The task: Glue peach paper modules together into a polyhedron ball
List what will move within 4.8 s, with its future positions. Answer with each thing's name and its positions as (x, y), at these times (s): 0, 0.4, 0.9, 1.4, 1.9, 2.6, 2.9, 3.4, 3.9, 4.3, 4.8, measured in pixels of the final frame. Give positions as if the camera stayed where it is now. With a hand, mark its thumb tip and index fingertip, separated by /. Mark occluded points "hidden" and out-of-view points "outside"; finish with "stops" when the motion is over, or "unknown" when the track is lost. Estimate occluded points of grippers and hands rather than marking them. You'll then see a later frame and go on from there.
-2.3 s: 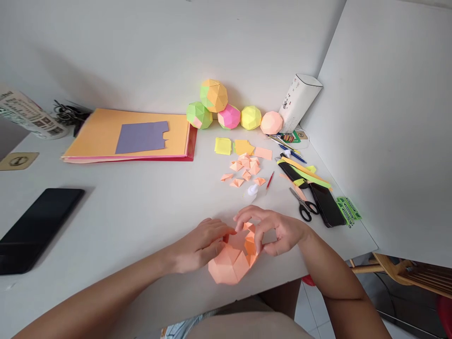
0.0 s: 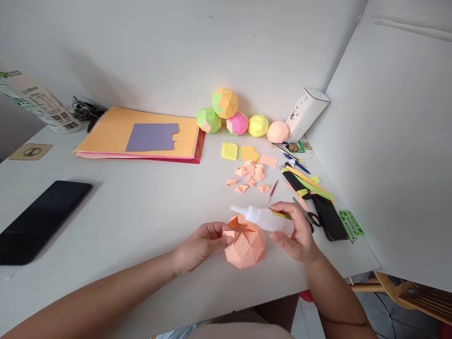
small white glue bottle: (268, 219) (269, 226) (267, 235) (265, 223) (265, 224) (268, 225) (267, 228) (268, 228) (266, 220) (269, 218) (267, 189)
right hand: (274, 233)/(273, 208) (269, 231)/(272, 220) (266, 241)/(268, 229) (264, 216)/(267, 216) (263, 218)/(266, 218) (266, 223)/(269, 220) (265, 228)/(269, 223) (266, 228)/(270, 222) (266, 213)/(268, 214) (270, 211)/(271, 212) (264, 198)/(272, 187)

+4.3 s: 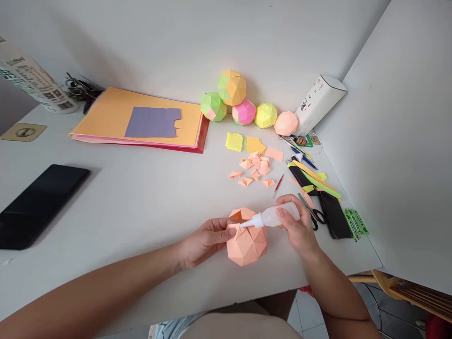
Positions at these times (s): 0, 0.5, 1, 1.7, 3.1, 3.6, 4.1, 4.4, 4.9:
small white glue bottle: (276, 216) (274, 185) stops
left hand: (238, 229)/(248, 232) (238, 231)/(245, 233) (240, 232)/(247, 232) (238, 232)/(246, 234) (238, 232)/(240, 239) (238, 232)/(242, 238) (239, 235)/(240, 245) (241, 239)/(237, 249) (242, 244)/(233, 252)
right hand: (278, 208)/(277, 208) (270, 194)/(278, 182) (273, 198)/(277, 182) (250, 238)/(246, 234) (249, 241)/(247, 234) (251, 239)/(248, 236) (250, 239)/(249, 241) (249, 240)/(249, 243) (246, 242)/(248, 246)

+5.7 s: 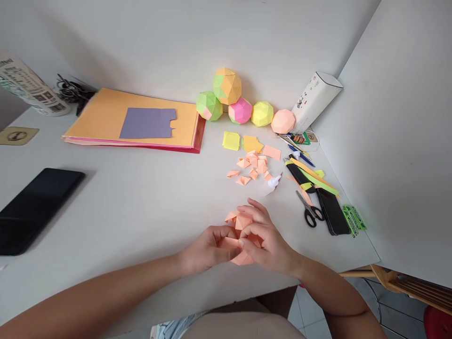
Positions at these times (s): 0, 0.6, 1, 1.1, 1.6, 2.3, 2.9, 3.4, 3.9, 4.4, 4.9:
small white glue bottle: (272, 185) (272, 185) (272, 185) (272, 185) (275, 185) (279, 225) (277, 228) (277, 229) stops
left hand: (243, 249)/(248, 250) (244, 252)/(251, 249) (242, 250)/(245, 247) (242, 250)/(242, 248) (242, 251)/(237, 249) (243, 249)/(242, 243) stops
right hand: (243, 239)/(242, 244) (242, 238)/(243, 248) (285, 198)/(288, 193) (279, 194)/(289, 179) (267, 193)/(271, 177) (277, 232)/(282, 217) (270, 235)/(276, 219) (270, 239)/(277, 221) stops

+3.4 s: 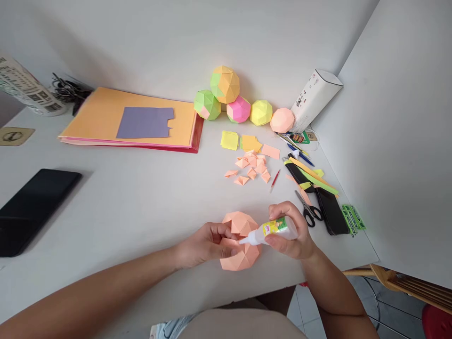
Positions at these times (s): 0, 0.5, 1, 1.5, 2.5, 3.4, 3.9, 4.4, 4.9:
unfinished peach paper polyhedron ball: (239, 242) (239, 241) (239, 241) (239, 241) (243, 241) (233, 254) (236, 259) (240, 260) (240, 260)
small white glue bottle: (273, 231) (275, 234) (276, 234) (275, 233) (282, 210) (265, 198) stops
left hand: (238, 251)/(240, 244) (238, 250)/(240, 242) (239, 250)/(242, 244) (238, 250)/(239, 243) (236, 251)/(242, 244) (230, 267)/(237, 264) (230, 266)/(238, 265) (231, 268)/(234, 266) (230, 269)/(230, 268)
right hand: (267, 240)/(274, 221) (267, 245)/(273, 225) (267, 244)/(273, 224) (267, 242)/(273, 225) (293, 202)/(283, 198) (245, 258)/(239, 254) (247, 259)/(241, 257) (245, 259)/(242, 258) (244, 259)/(242, 257)

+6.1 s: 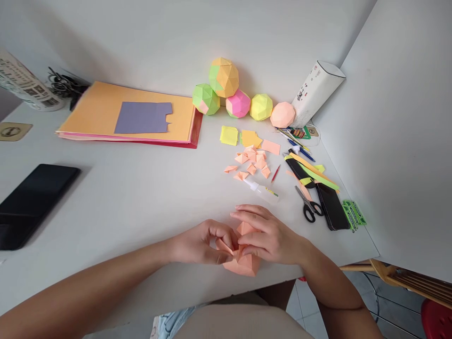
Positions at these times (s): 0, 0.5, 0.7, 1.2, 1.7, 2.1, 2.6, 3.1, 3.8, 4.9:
unfinished peach paper polyhedron ball: (241, 250) (241, 249) (241, 249) (241, 248) (241, 248) (243, 245) (244, 239) stops
left hand: (230, 258)/(235, 258) (232, 255)/(233, 254) (231, 254)/(230, 253) (231, 253)/(228, 252) (230, 253)/(230, 253) (232, 252)/(230, 252) (232, 249)/(230, 250) (233, 247)/(232, 248) stops
right hand: (241, 250)/(239, 245) (241, 246)/(240, 246) (243, 240)/(236, 239) (243, 240)/(242, 246) (244, 241)/(244, 247) (241, 246)/(242, 240) (244, 241)/(246, 238) (245, 235)/(246, 237) (246, 236)/(247, 239) (245, 236)/(246, 241)

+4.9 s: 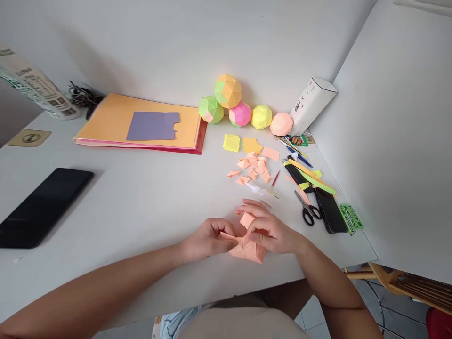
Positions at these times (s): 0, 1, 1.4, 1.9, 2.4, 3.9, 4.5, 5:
left hand: (239, 245)/(234, 246) (239, 244)/(236, 245) (237, 243)/(235, 244) (237, 242)/(235, 242) (237, 239)/(236, 240) (237, 241)/(244, 240) stops
right hand: (248, 237)/(248, 242) (249, 233)/(249, 242) (249, 234)/(247, 242) (248, 232)/(246, 240) (249, 231)/(247, 239) (243, 233)/(243, 241) (239, 234)/(240, 239) (238, 237)/(241, 241)

